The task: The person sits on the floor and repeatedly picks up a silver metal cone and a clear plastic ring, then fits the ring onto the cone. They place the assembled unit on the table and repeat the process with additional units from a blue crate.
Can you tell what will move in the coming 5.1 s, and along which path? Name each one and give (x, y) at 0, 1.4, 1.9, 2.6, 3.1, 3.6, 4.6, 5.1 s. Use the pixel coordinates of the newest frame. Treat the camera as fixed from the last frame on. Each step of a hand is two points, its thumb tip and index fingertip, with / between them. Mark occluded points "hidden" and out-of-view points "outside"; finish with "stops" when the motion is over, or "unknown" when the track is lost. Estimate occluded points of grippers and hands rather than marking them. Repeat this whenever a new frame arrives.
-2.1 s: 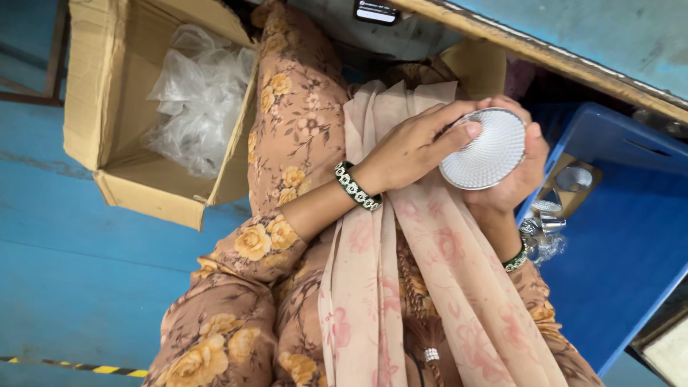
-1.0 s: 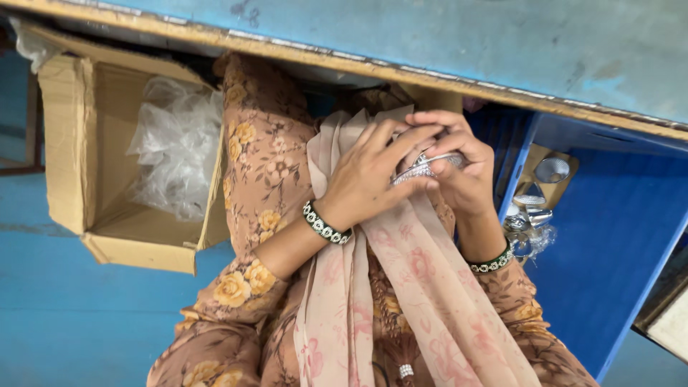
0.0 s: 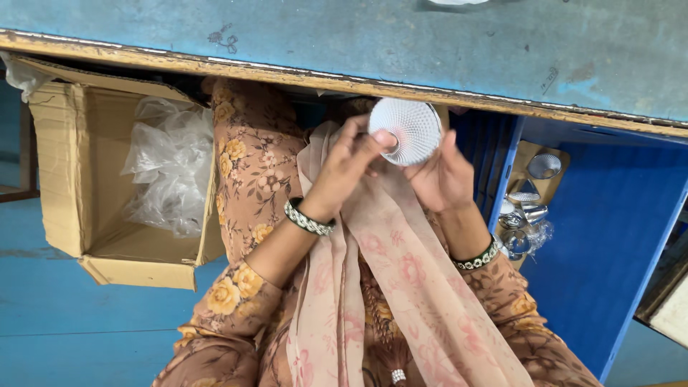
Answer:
silver reflector cone with clear cover: (405, 131) (556, 197) hidden hidden hidden hidden hidden hidden
left hand: (385, 136)/(382, 121) (359, 124)/(374, 127) (374, 148)/(378, 147) (391, 162)/(395, 155) (412, 159)/(429, 138) outside outside outside
right hand: (453, 132)/(413, 110) (555, 193)/(559, 198) (470, 228)/(485, 212) (476, 217)/(504, 196) (504, 197)/(522, 193) (624, 189)/(603, 178) outside outside

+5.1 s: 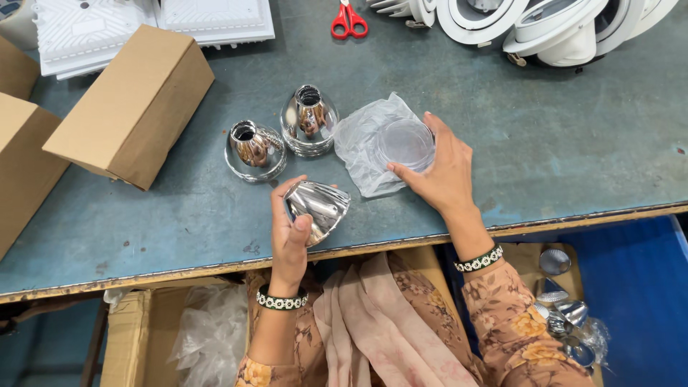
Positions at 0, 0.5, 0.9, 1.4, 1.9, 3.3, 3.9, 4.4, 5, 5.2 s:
silver reflector cone: (316, 210) (284, 215) (296, 237) (329, 254) (355, 266) (374, 292) (367, 280) (354, 277) (352, 283) (351, 284)
clear plastic disc: hidden (399, 184) (377, 245) (409, 255) (407, 282) (399, 286) (394, 273) (375, 272) (371, 278) (370, 278)
left hand: (301, 218)/(302, 177) (242, 216)/(292, 186) (249, 230)/(306, 204) (284, 246)/(334, 227) (324, 278)/(331, 224) (370, 337)/(359, 286) (368, 322)/(349, 266) (365, 303)/(345, 237) (360, 310)/(353, 249) (360, 308)/(352, 247)
right hand: (391, 167)/(430, 115) (370, 212)/(415, 139) (371, 278)/(428, 183) (408, 300)/(419, 200) (412, 331)/(416, 225) (389, 338)/(400, 262) (385, 333)/(386, 243) (382, 306)/(376, 247) stops

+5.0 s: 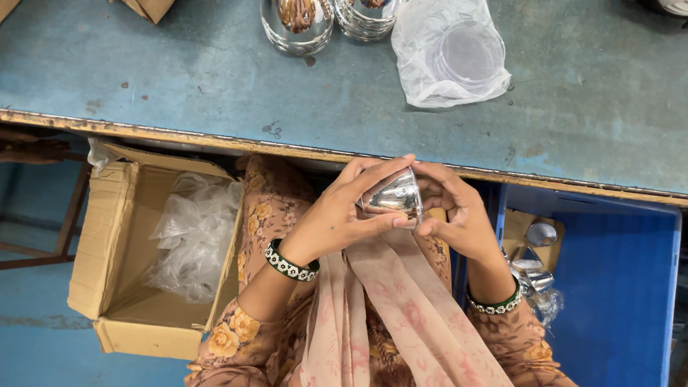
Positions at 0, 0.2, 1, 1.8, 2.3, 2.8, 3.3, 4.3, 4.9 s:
silver reflector cone: (392, 197) (391, 198) (404, 200) (401, 220) (411, 215) (410, 214) (419, 212) (436, 248) (528, 250)
clear plastic disc: (416, 196) (414, 196) (411, 186) (408, 204) (417, 200) (416, 205) (426, 208) (448, 250) (531, 246)
left hand: (401, 224)/(409, 159) (401, 222)/(408, 157) (376, 187)/(386, 158) (365, 204)/(390, 181) (393, 212)/(387, 177) (410, 225)/(388, 180) (424, 248)/(398, 182) (433, 284)/(439, 235) (429, 280)/(441, 238)
right hand: (420, 232)/(416, 164) (417, 230)/(416, 164) (412, 224)/(415, 182) (412, 226)/(414, 203) (423, 231)/(428, 206) (427, 232)/(431, 217) (452, 244)/(433, 195) (461, 262)/(429, 213) (526, 262)/(542, 249)

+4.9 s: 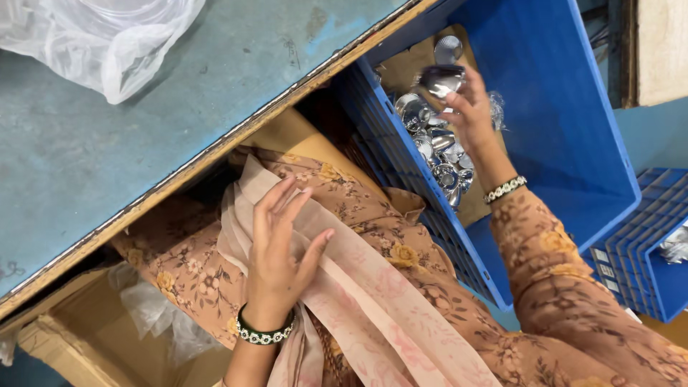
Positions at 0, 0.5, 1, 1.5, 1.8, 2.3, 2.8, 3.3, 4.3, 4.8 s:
silver reflector cone: outside outside outside outside outside outside (1, 109) outside (147, 192) (176, 204)
clear plastic disc: hidden hidden hidden hidden hidden hidden hidden outside (181, 168) (195, 199)
left hand: (332, 231)/(307, 187) (311, 216)/(291, 180) (286, 199)/(267, 169) (193, 126)/(141, 89) outside outside outside outside (123, 231)/(93, 161) (175, 241)/(132, 178)
right hand: (444, 101)/(456, 69) (434, 132)/(431, 109) (420, 117)/(431, 97) (469, 79)/(459, 94) (481, 40)/(460, 69) (280, 45)/(283, 54) outside outside (211, 213)/(138, 65) (227, 242)/(166, 145)

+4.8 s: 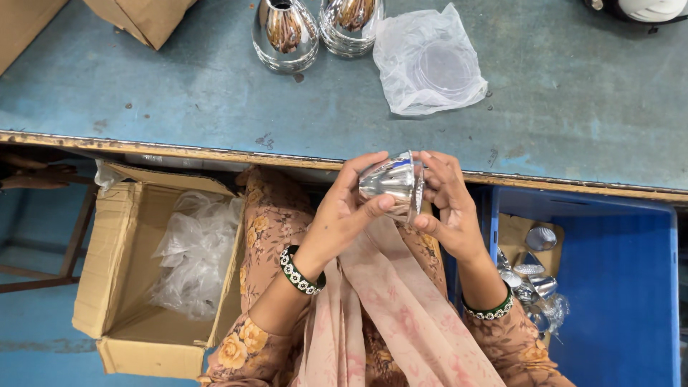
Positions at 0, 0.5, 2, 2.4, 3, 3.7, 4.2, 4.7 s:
silver reflector cone: (389, 185) (402, 191) (401, 194) (399, 200) (387, 198) (398, 201) (391, 206) (388, 210)
clear plastic disc: (416, 189) (429, 190) (423, 195) (418, 202) (395, 210) (403, 217) (394, 226) (392, 231)
left hand: (390, 200)/(385, 156) (399, 228)/(398, 176) (401, 237)/(402, 189) (395, 242)/(403, 190) (392, 228)/(385, 175) (396, 232)/(382, 186) (406, 241)/(383, 188) (405, 243)/(382, 190)
right hand: (418, 223)/(423, 155) (434, 224)/(434, 151) (433, 231)/(421, 162) (400, 244)/(422, 180) (384, 238)/(427, 187) (413, 222)/(427, 197) (401, 231)/(409, 211) (397, 233)/(406, 221)

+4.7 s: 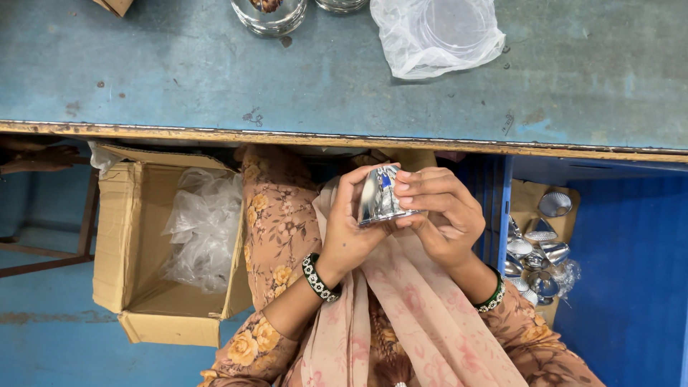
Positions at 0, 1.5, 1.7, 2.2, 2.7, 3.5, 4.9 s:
silver reflector cone: (385, 197) (483, 243) (614, 222) (522, 267) (538, 272) hidden hidden
clear plastic disc: (391, 216) (483, 247) (614, 222) (522, 267) (538, 272) hidden hidden
silver reflector cone: (269, 6) (269, 6) (269, 6) (269, 6) (269, 6) (269, 6) outside
left hand: (407, 224)/(380, 168) (435, 279)/(433, 197) (443, 271)/(453, 219) (438, 246)/(446, 211) (425, 244)/(431, 209) (373, 234)/(374, 208) (353, 181)/(354, 154)
right hand: (397, 216)/(407, 202) (484, 246)/(483, 209) (550, 230)/(566, 217) (501, 268)/(511, 250) (613, 217)/(597, 224) (253, 5)/outside (338, 13)/outside

